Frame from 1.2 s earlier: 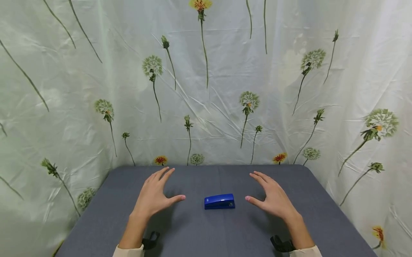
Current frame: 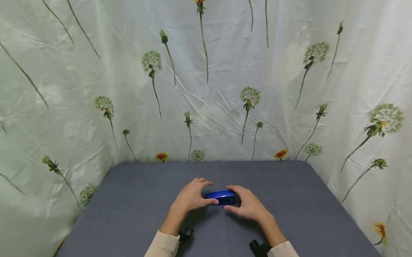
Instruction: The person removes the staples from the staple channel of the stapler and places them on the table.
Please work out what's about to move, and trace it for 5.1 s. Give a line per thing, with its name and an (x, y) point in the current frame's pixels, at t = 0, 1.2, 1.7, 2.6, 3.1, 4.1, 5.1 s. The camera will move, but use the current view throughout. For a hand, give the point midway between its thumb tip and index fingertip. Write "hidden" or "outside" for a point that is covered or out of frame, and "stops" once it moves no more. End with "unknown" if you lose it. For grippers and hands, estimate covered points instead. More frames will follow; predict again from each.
left hand: (214, 194) (223, 197) (223, 197) (223, 195) (222, 195) (218, 193) (201, 193)

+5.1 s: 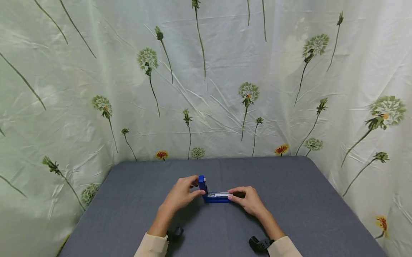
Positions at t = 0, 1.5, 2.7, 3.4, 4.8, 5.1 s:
left hand: (202, 190) (183, 197) (208, 192) (211, 198) (214, 198) (216, 196)

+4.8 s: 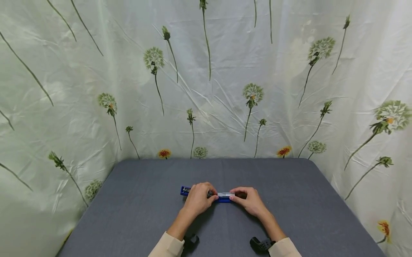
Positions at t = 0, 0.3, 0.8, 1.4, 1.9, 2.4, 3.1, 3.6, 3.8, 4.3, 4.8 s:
blue stapler: (220, 200) (221, 200) (221, 199) (221, 199) (218, 198) (214, 198) (211, 198) stops
silver strip of staples: (221, 194) (222, 194) (222, 194) (221, 194) (219, 192) (213, 188) (203, 183) (195, 181) (190, 181) (180, 183) (177, 188)
left hand: (216, 198) (217, 196) (219, 193) (220, 194) (217, 193) (210, 189) (199, 184) (190, 183) (185, 182) (175, 185) (172, 188)

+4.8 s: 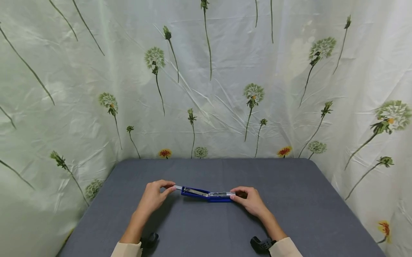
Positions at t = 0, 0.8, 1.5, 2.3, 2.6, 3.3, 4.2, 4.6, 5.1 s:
silver strip of staples: (178, 187) (173, 194) (171, 198) stops
left hand: (172, 188) (168, 194) (166, 199) (165, 200) (166, 199) (173, 185) (197, 182) (206, 185) (218, 191)

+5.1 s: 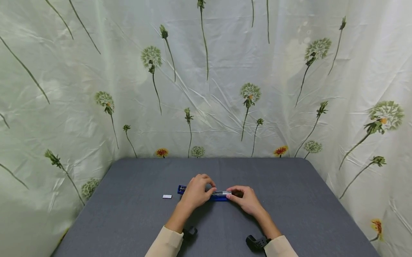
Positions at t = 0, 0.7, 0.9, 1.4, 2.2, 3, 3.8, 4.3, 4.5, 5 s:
blue stapler: (214, 198) (223, 199) (224, 199) (192, 192) (191, 192) (191, 193) (221, 199) (216, 197) (215, 197) (210, 197)
silver strip of staples: (227, 193) (227, 193) (227, 193) (227, 193) (227, 192) (227, 192) (223, 191) (219, 190) (218, 189) (210, 185)
left hand: (214, 190) (221, 196) (221, 197) (222, 197) (224, 194) (225, 194) (221, 192) (217, 191) (215, 190) (206, 187)

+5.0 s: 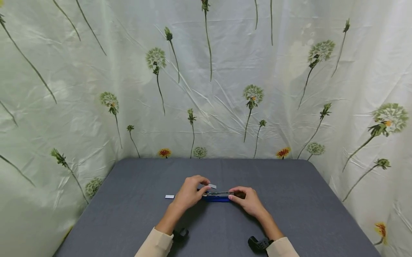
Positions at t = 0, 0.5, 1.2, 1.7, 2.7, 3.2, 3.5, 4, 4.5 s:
silver strip of staples: (212, 186) (202, 183) (185, 180) (173, 181) (155, 182) (153, 187) (154, 189) (156, 193) (156, 195)
left hand: (209, 188) (198, 185) (180, 183) (168, 183) (148, 183) (147, 187) (149, 190) (151, 194) (151, 196)

